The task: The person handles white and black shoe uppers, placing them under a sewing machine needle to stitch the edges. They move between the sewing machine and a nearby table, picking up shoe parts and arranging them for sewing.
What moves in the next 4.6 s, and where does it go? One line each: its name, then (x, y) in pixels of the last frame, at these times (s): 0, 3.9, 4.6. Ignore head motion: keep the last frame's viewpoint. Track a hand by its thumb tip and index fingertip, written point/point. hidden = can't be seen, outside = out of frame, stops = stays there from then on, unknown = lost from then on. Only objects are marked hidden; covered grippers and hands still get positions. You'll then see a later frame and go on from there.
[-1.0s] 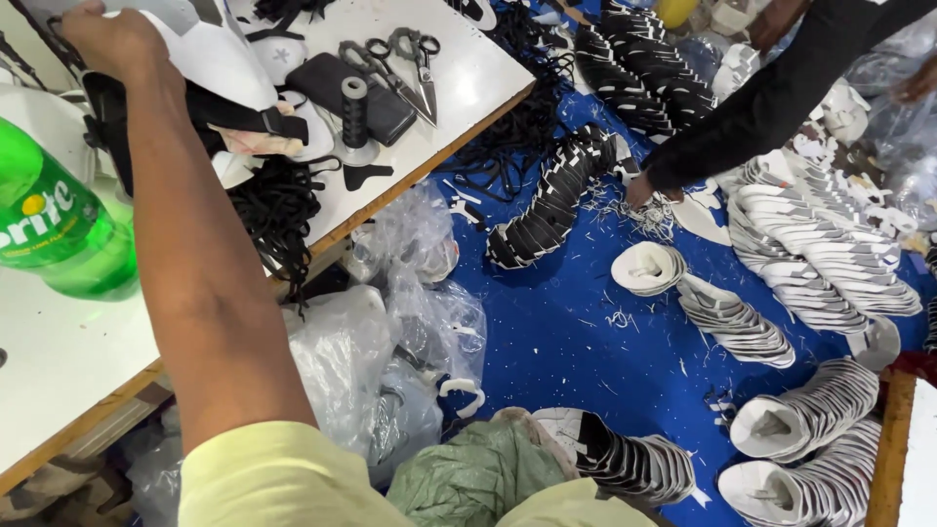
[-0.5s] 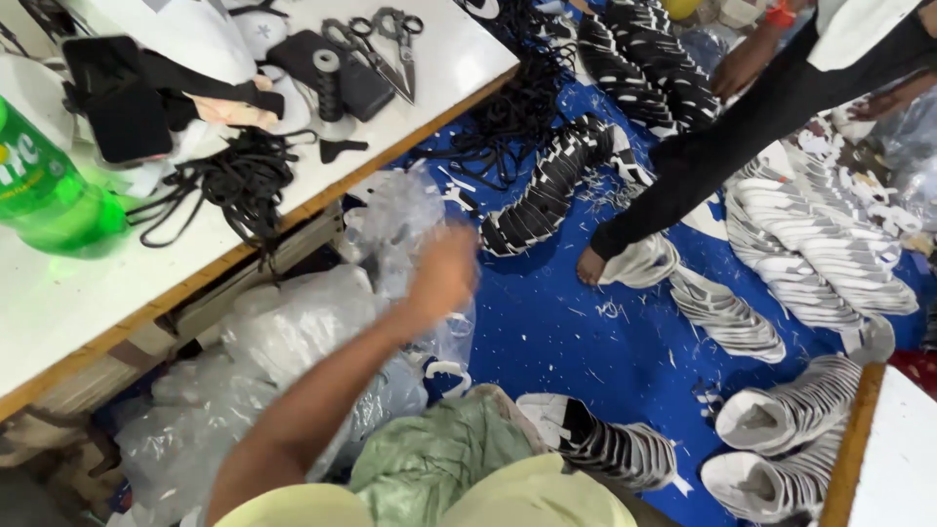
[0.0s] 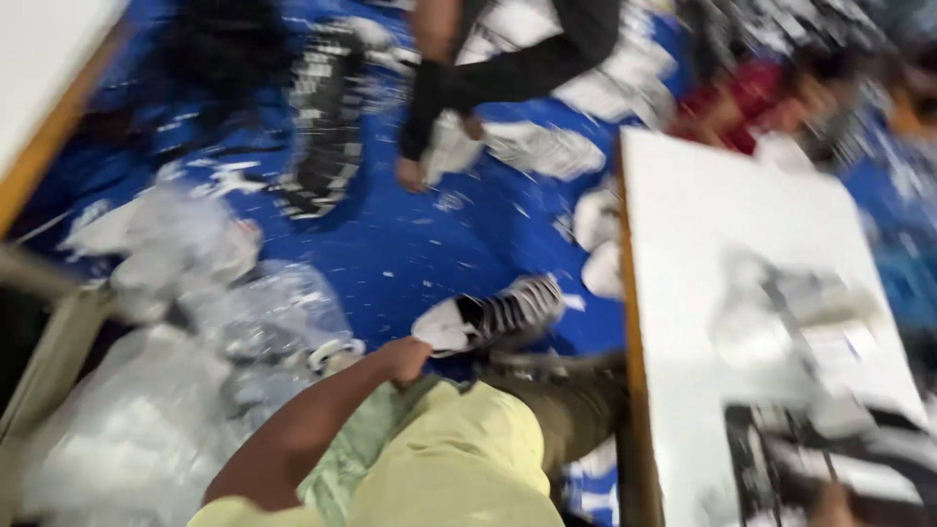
stack of nested shoe uppers: hidden (445, 405) (541, 364)
left hand: (420, 369)/(424, 359) (462, 422)/(457, 414) (512, 461)/(504, 430)

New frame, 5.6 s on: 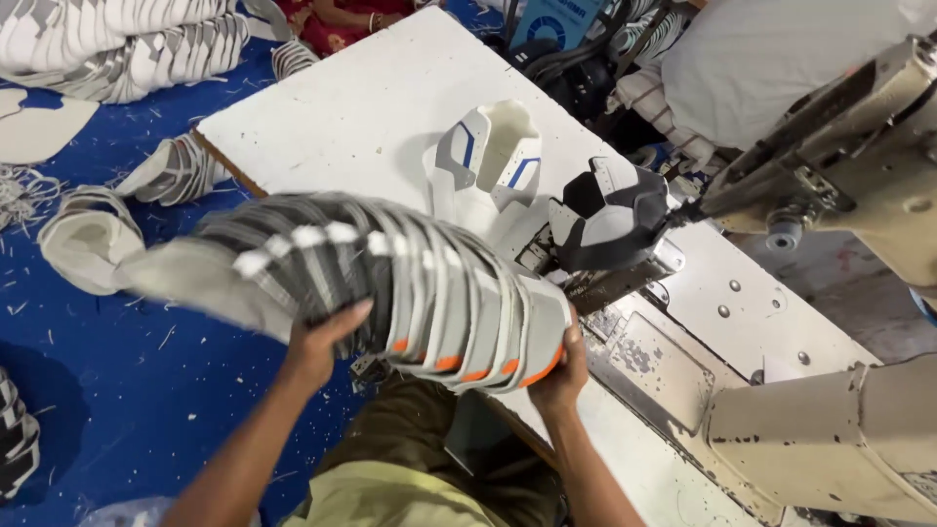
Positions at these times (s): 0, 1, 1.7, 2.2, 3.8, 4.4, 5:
stack of nested shoe uppers: (373, 285) (314, 188) (376, 114) stops
white and grey shoe upper with blue stripes: (483, 173) (469, 181) (461, 243) (395, 305) (281, 160) (281, 160) (369, 268)
black and white shoe upper: hidden (240, 306) (304, 202) (312, 200) stops
left hand: (362, 310)/(362, 285) (359, 177)/(346, 170) (413, 122)/(377, 113) (349, 332)/(340, 317) unknown
right hand: (572, 329)/(554, 293) (482, 124)/(504, 109) (530, 236)/(507, 222) (501, 314)/(493, 300) (567, 458)/(564, 446) (526, 454)/(537, 414) (371, 344)/(389, 315)

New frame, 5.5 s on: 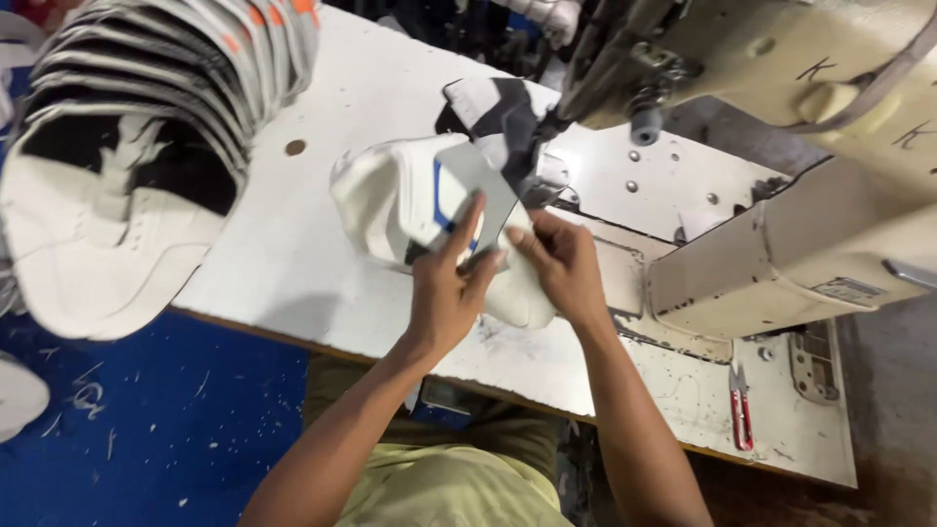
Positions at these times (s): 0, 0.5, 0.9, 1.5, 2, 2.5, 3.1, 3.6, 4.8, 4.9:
white and grey shoe upper with blue stripes: (447, 212) (519, 172) (532, 182) (524, 158) (519, 160) (510, 157) (491, 194) (513, 192) (506, 156) (505, 150)
black and white shoe upper: (490, 117) (490, 117) (490, 117) (590, 133) (668, 145) hidden hidden hidden hidden hidden
left hand: (502, 265)/(485, 206) (533, 222)/(518, 173) (521, 201)/(524, 151) (538, 171)/(524, 137) (503, 183)/(503, 147) (490, 214)/(502, 161) (486, 228)/(479, 173) (509, 198)/(497, 156) (486, 186)/(442, 122) (505, 161)/(451, 99)
right hand: (511, 240)/(506, 239) (561, 218)/(546, 226) (548, 211)/(545, 232) (594, 135)/(594, 129) (667, 189)/(653, 210) (507, 214)/(495, 213) (522, 206)/(515, 202) (509, 265)/(500, 249) (503, 224)/(496, 231) (469, 255)/(467, 247)

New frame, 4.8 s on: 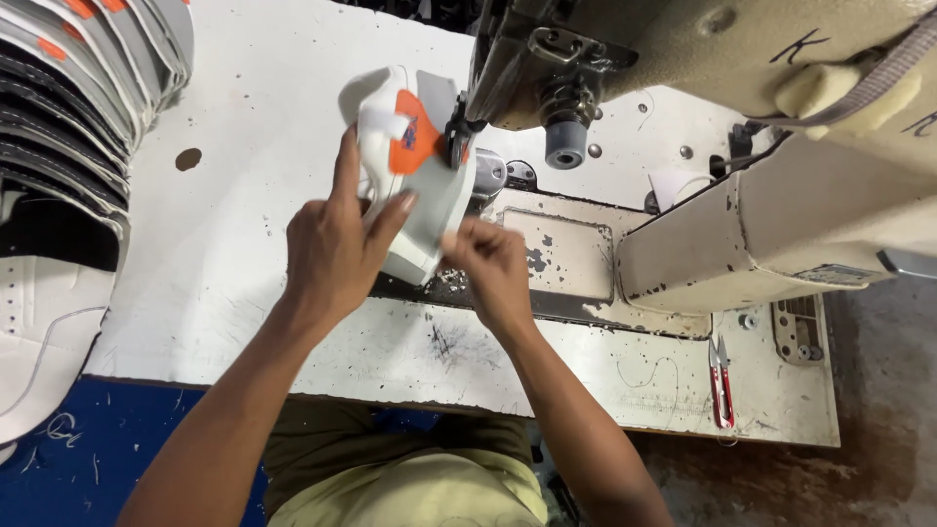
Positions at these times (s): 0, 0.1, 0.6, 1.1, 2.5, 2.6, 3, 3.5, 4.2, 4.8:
white and grey shoe upper with blue stripes: (417, 176) (422, 163) (407, 229) (424, 201) (557, 260) (571, 247) hidden hidden hidden hidden
black and white shoe upper: (51, 307) (51, 307) (51, 307) (83, 335) (420, 220) (415, 212) (418, 179) (397, 152) (413, 228) (411, 242)
left hand: (412, 201)/(350, 129) (429, 170)/(357, 100) (27, 383)/(26, 391) outside/(38, 353) (423, 214)/(418, 172) (422, 225)/(421, 177) (433, 189)/(438, 148) (436, 148)/(423, 127) (446, 205)/(426, 153) (408, 242)/(400, 179)
right hand: (438, 241)/(435, 246) (408, 277)/(407, 265) (443, 235)/(428, 247) (450, 224)/(445, 246) (547, 241)/(558, 227) (590, 240)/(597, 247) (437, 250)/(425, 254) (456, 202)/(447, 212) (443, 300)/(433, 288) (463, 244)/(447, 256)

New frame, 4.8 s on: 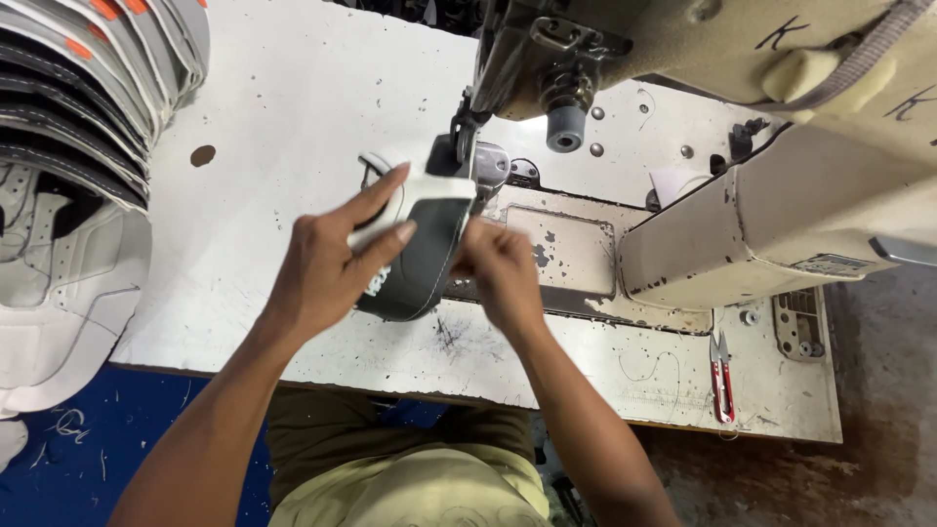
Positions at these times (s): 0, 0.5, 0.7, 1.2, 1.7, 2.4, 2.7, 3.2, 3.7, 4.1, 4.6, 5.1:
black and white shoe upper: (413, 234) (415, 191) (410, 195) (408, 212) (414, 222) (426, 112) (426, 112) (558, 249) hidden hidden hidden hidden
black and white shoe upper: (66, 285) (66, 285) (66, 285) (66, 285) (91, 297) (426, 258) (421, 225) (420, 226) (409, 154) (354, 192) (415, 231) (434, 237)
left hand: (410, 234)/(403, 174) (396, 241)/(351, 150) (403, 209)/(347, 134) (308, 176)/(221, 121) (41, 357)/(50, 357) (471, 265)/(422, 180) (436, 252)/(425, 197) (420, 214)/(426, 180) (428, 132)/(433, 112) (414, 189)/(401, 146) (439, 210)/(429, 163) (415, 271)/(397, 194)
right hand: (463, 238)/(448, 250) (450, 208)/(437, 231) (456, 186)/(442, 216) (427, 243)/(416, 251) (442, 240)/(448, 273) (516, 220)/(485, 235) (478, 229)/(471, 249) (595, 239)/(598, 228) (438, 218)/(427, 213) (455, 206)/(450, 201) (471, 248)/(456, 245) (468, 220)/(462, 215)

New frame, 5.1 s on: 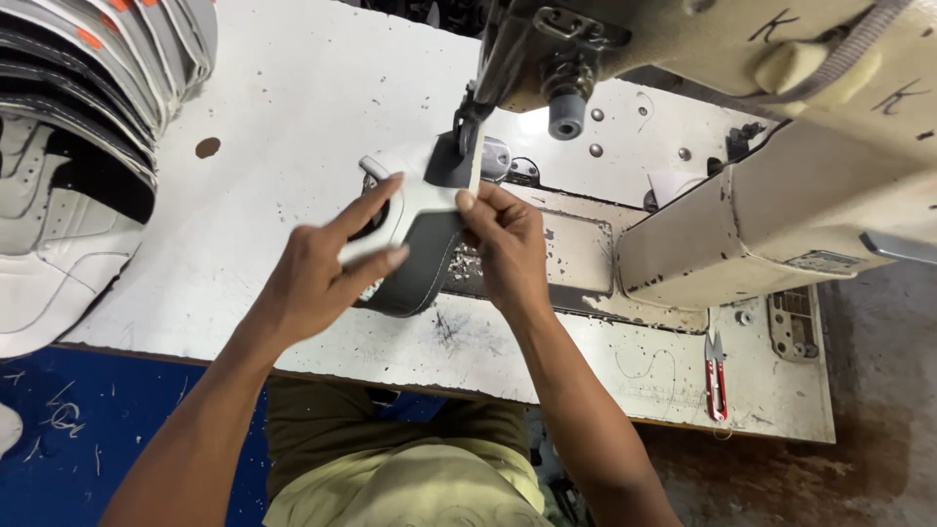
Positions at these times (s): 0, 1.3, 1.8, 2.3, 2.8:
black and white shoe upper: (417, 220) (413, 233) (409, 281) (376, 270) (381, 270)
left hand: (402, 256)/(385, 179) (397, 267)/(395, 194) (393, 169)/(389, 157) (361, 194)/(378, 153) (345, 248)/(356, 189)
right hand: (457, 206)/(451, 200) (781, 277)/(817, 260) (724, 296)/(760, 285) (435, 213)/(425, 210) (443, 227)/(428, 222)

